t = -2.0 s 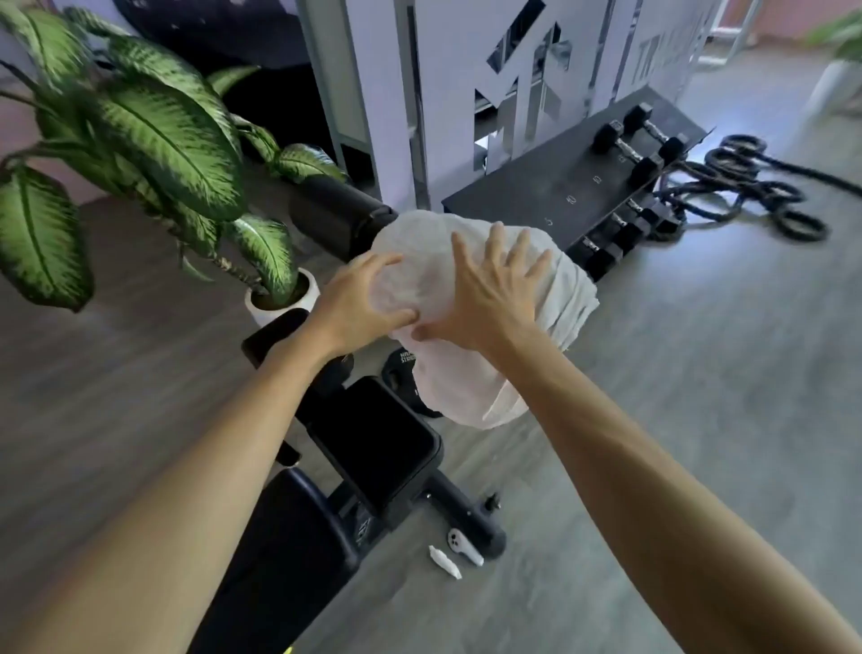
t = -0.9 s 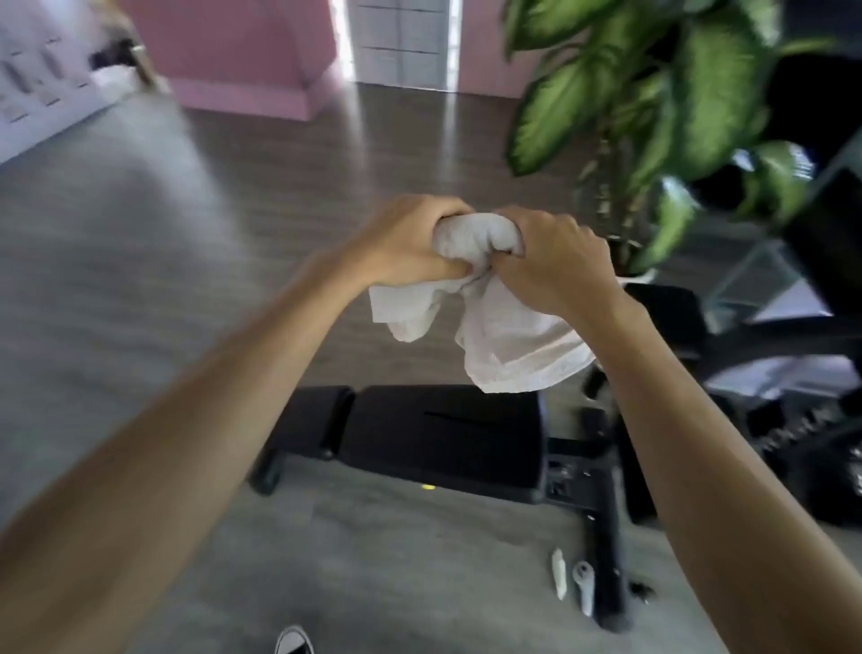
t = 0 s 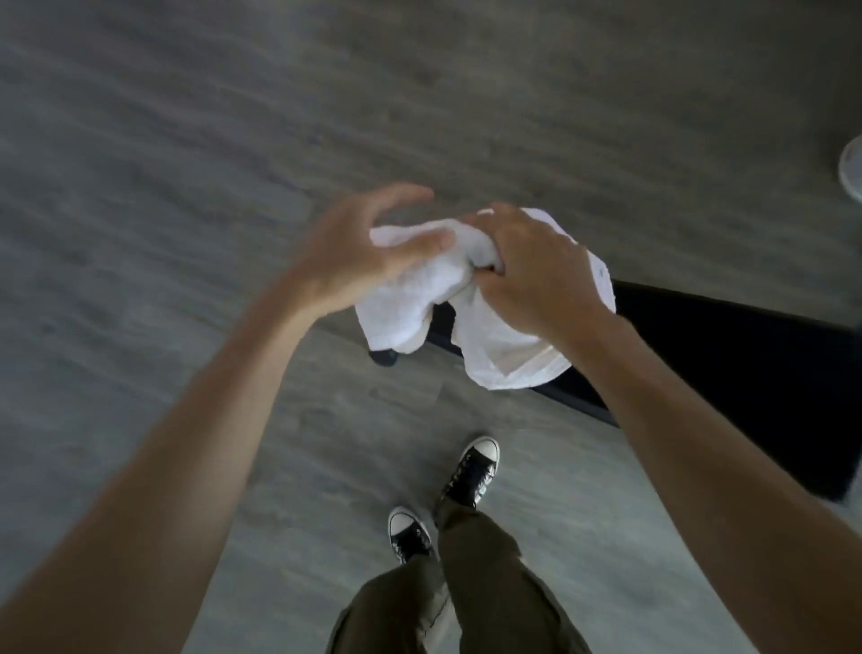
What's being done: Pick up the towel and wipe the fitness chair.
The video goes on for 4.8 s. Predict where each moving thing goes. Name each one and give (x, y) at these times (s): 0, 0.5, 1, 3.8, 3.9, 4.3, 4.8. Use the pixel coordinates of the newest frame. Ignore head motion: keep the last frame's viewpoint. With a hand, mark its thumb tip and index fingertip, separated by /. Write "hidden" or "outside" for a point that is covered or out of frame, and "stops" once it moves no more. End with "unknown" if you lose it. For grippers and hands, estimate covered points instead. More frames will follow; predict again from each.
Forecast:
white towel: (485, 294) (457, 276) (436, 274) (493, 392) (510, 384) (627, 278) (604, 317)
left hand: (451, 235)/(437, 195) (428, 262)/(426, 254) (413, 261)/(413, 236) (486, 401)/(496, 383) (502, 376)/(512, 352) (617, 277)/(621, 258) (579, 342)/(586, 303)
right hand: (485, 261)/(460, 219) (448, 278)/(445, 249) (410, 263)/(417, 244) unknown

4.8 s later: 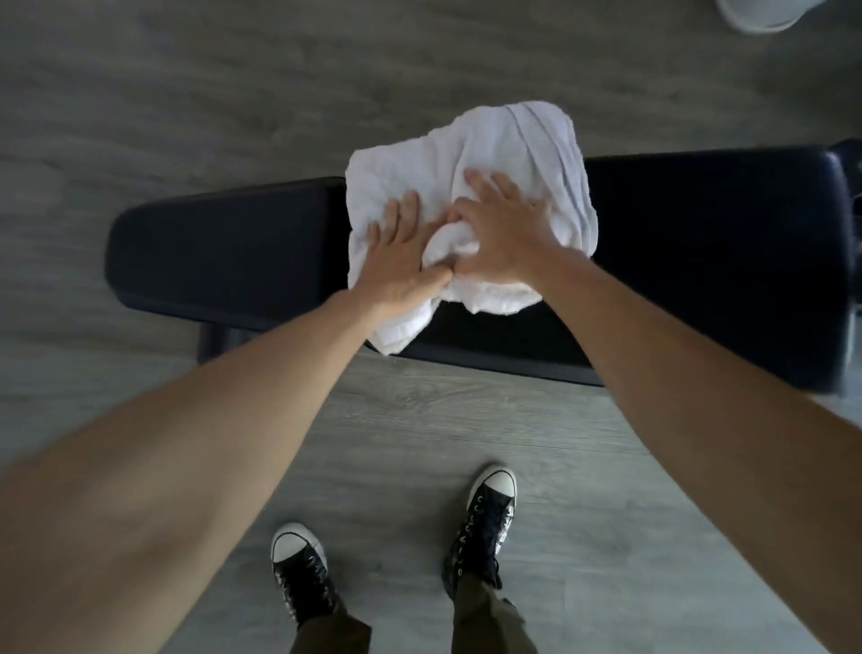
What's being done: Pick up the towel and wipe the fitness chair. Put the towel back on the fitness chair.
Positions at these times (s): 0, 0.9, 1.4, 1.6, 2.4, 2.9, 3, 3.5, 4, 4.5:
white towel: (469, 216) (585, 204) (608, 405) (730, 233) (777, 371) (811, 211) (810, 243) (729, 462) hidden hidden
left hand: (446, 266)/(444, 205) (556, 231)/(556, 205) (595, 442)/(597, 373) (708, 226)/(720, 146) (773, 402)/(774, 319) (795, 249)/(782, 196) (782, 287)/(779, 228) (717, 491)/(705, 455) unknown
right hand: (443, 270)/(451, 225) (557, 251)/(564, 217) (593, 449)/(591, 403) (733, 237)/(746, 181) (764, 403)/(751, 335) (791, 263)/(805, 205) (779, 304)/(797, 255) (743, 519)/(730, 491) unknown

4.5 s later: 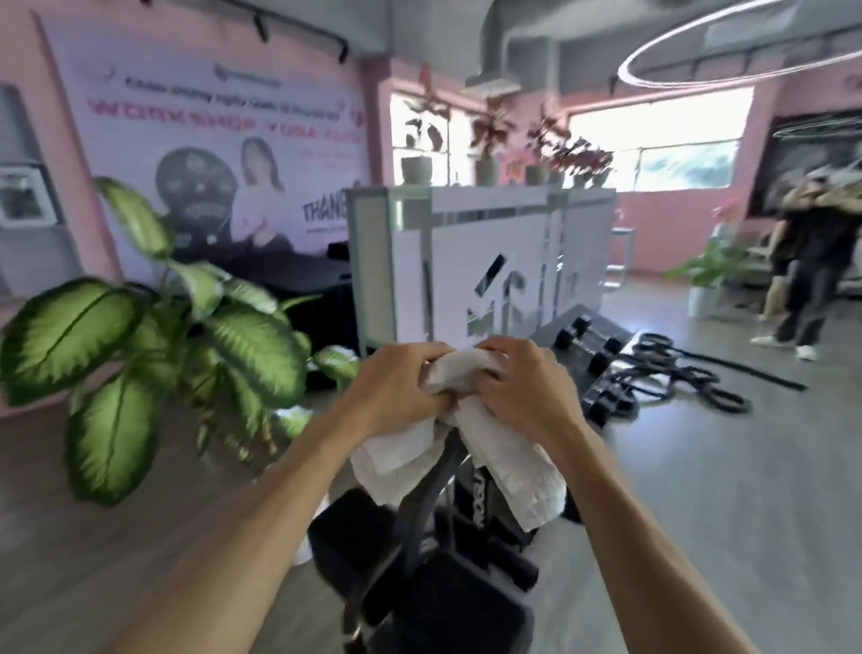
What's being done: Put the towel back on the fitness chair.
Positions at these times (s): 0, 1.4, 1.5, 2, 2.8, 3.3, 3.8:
white towel: (461, 425) (539, 461) (540, 461) (536, 457) (520, 459) (528, 466) (540, 470)
left hand: (455, 401)/(462, 370) (533, 425)/(536, 410) (507, 411)/(506, 398) (469, 428)/(476, 468) (485, 455)/(493, 465) (508, 415)/(510, 385) (532, 414)/(538, 406)
right hand: (485, 376)/(468, 357) (542, 431)/(564, 420) (535, 436)/(563, 423) (529, 422)/(557, 419) (516, 429)/(554, 419) (535, 433)/(560, 418) (576, 426)/(596, 427)

